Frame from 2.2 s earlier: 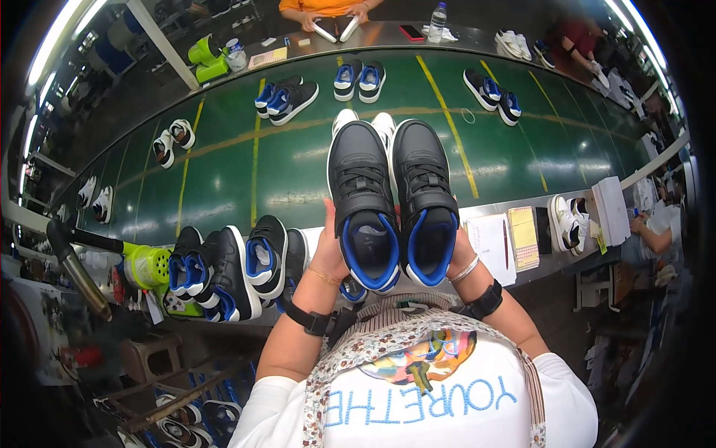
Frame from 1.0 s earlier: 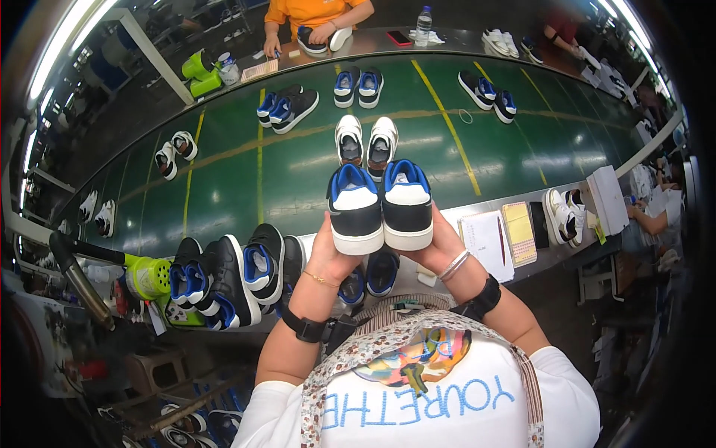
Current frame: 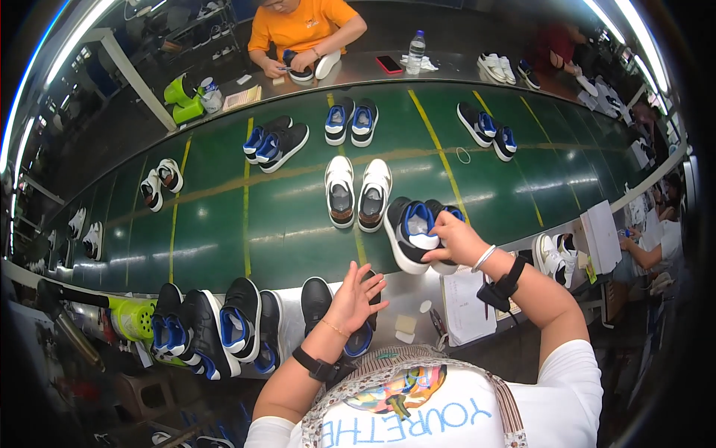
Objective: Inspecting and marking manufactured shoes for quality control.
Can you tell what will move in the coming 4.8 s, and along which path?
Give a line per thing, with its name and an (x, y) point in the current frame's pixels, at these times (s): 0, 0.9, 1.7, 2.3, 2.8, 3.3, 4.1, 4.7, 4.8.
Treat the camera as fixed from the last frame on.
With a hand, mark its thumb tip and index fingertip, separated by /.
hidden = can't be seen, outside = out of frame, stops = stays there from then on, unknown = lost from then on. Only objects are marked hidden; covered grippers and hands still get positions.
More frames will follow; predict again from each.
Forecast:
black sneaker with blue lining: (409, 233) (460, 165) stops
black sneaker with blue lining: (445, 227) (485, 167) stops
white and gold sneaker with leopard heel: (340, 192) (343, 192) (303, 297) (299, 330) (295, 311) (303, 296) (305, 297) (319, 316) (320, 323)
white and gold sneaker with leopard heel: (375, 195) (394, 194) (397, 275) (388, 308) (397, 292) (368, 291) (366, 290) (381, 289) (381, 294)
left hand: (352, 262)/(373, 268) (335, 222)/(334, 208) (256, 299)/(303, 265) (274, 309)/(301, 278) (268, 285)/(302, 277) (293, 285)/(314, 276) (294, 290)/(312, 279) (301, 313)/(297, 306) (294, 314)/(281, 296)
right hand: (426, 262)/(432, 236) (407, 223)/(404, 208) (450, 280)/(393, 260) (420, 301)/(401, 273) (430, 276)/(402, 263) (385, 282)/(358, 277) (387, 279)/(359, 274) (411, 278)/(382, 269) (409, 277)/(379, 269)

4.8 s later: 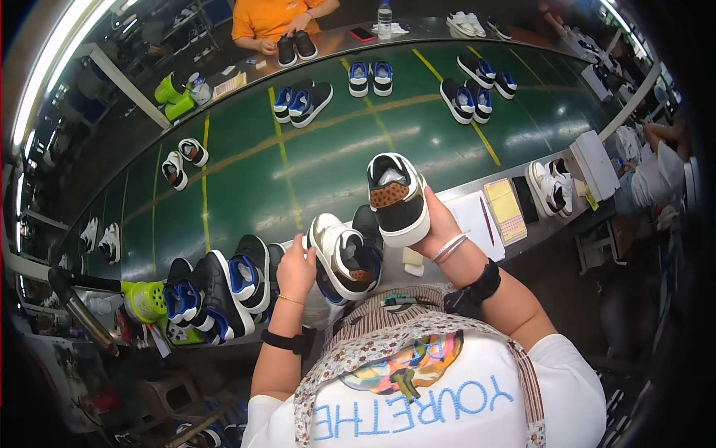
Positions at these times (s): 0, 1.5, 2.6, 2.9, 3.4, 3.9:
white and gold sneaker with leopard heel: (342, 255) (309, 248) stops
white and gold sneaker with leopard heel: (398, 199) (373, 297) (350, 331) (345, 337) (358, 328) (353, 325)
small black thread snips: hidden (419, 246) (402, 253) (401, 256) (404, 257) hidden
left hand: (315, 250)/(299, 236) (394, 251)/(367, 281) (382, 283)/(360, 304) (388, 284)/(363, 305) (377, 280)/(353, 307) (371, 281)/(353, 305)
right hand: (421, 182)/(392, 179) (417, 303)/(420, 289) (368, 344)/(375, 341) (359, 345)/(370, 342) (398, 322)/(409, 315) (378, 335)/(386, 325)

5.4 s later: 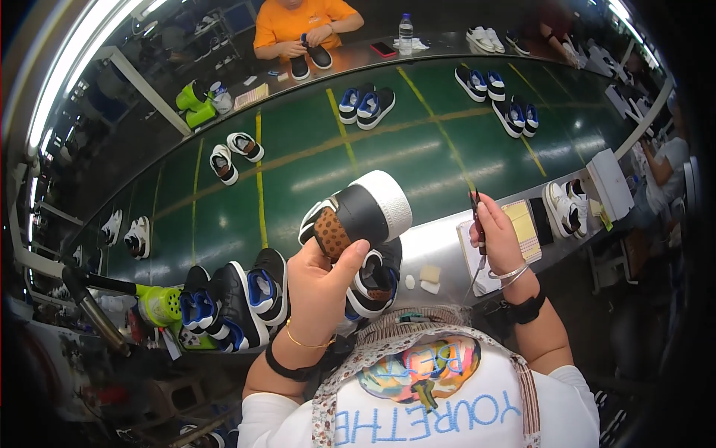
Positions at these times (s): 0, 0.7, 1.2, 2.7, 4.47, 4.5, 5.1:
white and gold sneaker with leopard heel: (370, 282) (370, 282) (370, 282) (370, 282) (338, 232) (338, 230) (392, 145)
white and gold sneaker with leopard heel: (358, 215) (323, 237) (294, 248) (365, 250) (360, 178) (356, 178) (418, 126)
small black thread snips: (478, 218) (412, 248) (398, 256) hidden hidden hidden hidden
left hand: (362, 243)/(357, 224) (376, 264)/(360, 255) (366, 272)/(349, 264) (384, 281)/(386, 266) (285, 272)/(289, 269) (285, 273)/(289, 270) (297, 301)/(288, 291)
right hand: (478, 210)/(469, 199) (411, 261)/(406, 224) (397, 267)/(386, 234) (393, 293)/(384, 244) (441, 196)/(405, 191) (440, 191)/(406, 186) (418, 149)/(423, 139)

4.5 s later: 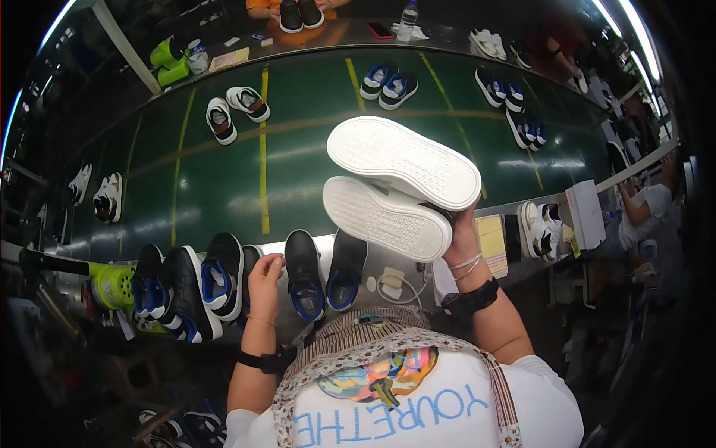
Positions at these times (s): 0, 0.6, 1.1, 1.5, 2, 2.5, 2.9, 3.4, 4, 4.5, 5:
white and gold sneaker with leopard heel: (386, 218) (425, 136) (438, 145) stops
white and gold sneaker with leopard heel: (404, 162) (447, 123) (463, 140) stops
black sneaker with blue lining: (304, 274) (304, 274) (301, 273) (314, 269) (296, 242) (295, 238) (290, 240) (275, 268) (283, 260) (272, 265) (266, 265)
black sneaker with blue lining: (346, 270) (346, 270) (346, 270) (349, 262) (371, 233) (369, 230) (369, 228) (371, 254) (361, 254) (353, 262) (351, 261)
left hand: (277, 259)/(281, 256) (281, 291)/(270, 278) (301, 296)/(288, 269) (311, 293)/(298, 264) (287, 263)/(296, 244) (291, 258)/(307, 238) (288, 271)/(296, 241) (231, 295)/(283, 245) (249, 251)/(293, 243) (237, 262)/(272, 242) (231, 269)/(265, 241)
right hand: (476, 193)/(434, 181) (438, 146)/(444, 137) (388, 291)/(386, 279) (357, 292)/(370, 255) (377, 254)/(368, 238) (369, 252)/(352, 243) (370, 256)/(355, 249) (419, 247)/(345, 247) (405, 252)/(343, 246) (385, 269)/(343, 246) (381, 272)/(353, 236)

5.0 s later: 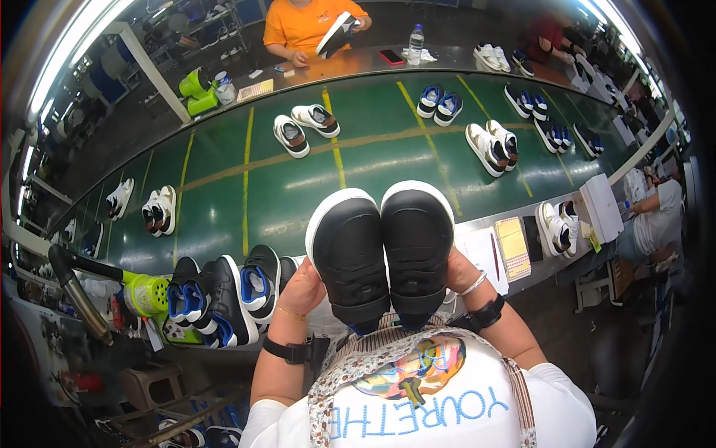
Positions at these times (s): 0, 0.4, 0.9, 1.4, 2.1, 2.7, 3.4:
black sneaker with blue lining: (349, 258) (343, 256) (338, 250) (330, 253) (319, 246) (335, 238) (283, 207)
black sneaker with blue lining: (418, 252) (413, 249) (406, 240) (404, 246) (401, 237) (392, 232) (411, 197)
left hand: (311, 266)/(337, 241) (307, 271)/(321, 242) (310, 263)/(313, 227) (303, 241)/(318, 220) (306, 227)/(330, 219) (311, 236)/(332, 219) (265, 225)/(272, 221)
right hand: (444, 259)/(413, 234) (444, 267)/(417, 230) (431, 249)/(423, 215) (428, 234)/(414, 213) (417, 214)/(388, 217) (399, 222)/(377, 218) (427, 207)/(419, 208)

